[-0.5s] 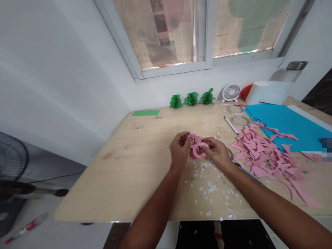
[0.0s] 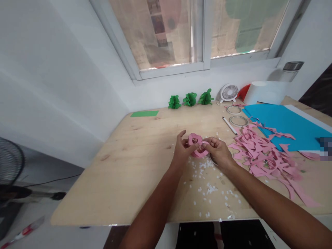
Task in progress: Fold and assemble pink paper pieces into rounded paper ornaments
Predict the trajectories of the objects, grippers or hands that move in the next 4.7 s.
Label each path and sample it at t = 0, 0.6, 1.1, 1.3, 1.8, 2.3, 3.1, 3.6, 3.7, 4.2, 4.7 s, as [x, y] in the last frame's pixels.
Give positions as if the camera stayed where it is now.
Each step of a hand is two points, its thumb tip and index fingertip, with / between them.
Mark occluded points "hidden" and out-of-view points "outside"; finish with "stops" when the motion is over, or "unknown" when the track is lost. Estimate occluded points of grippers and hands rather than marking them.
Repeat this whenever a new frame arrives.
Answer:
left hand: [198, 144]/[185, 131] [202, 147]/[190, 135] [199, 144]/[191, 137] [200, 145]/[191, 137] [198, 140]/[193, 135] [198, 143]/[188, 135] [198, 145]/[188, 134] [200, 146]/[190, 136] stops
right hand: [202, 144]/[202, 143] [202, 144]/[202, 143] [202, 143]/[202, 147] [202, 144]/[202, 148] [204, 142]/[203, 144] [200, 144]/[201, 148] [201, 148]/[199, 149] [203, 148]/[202, 152] stops

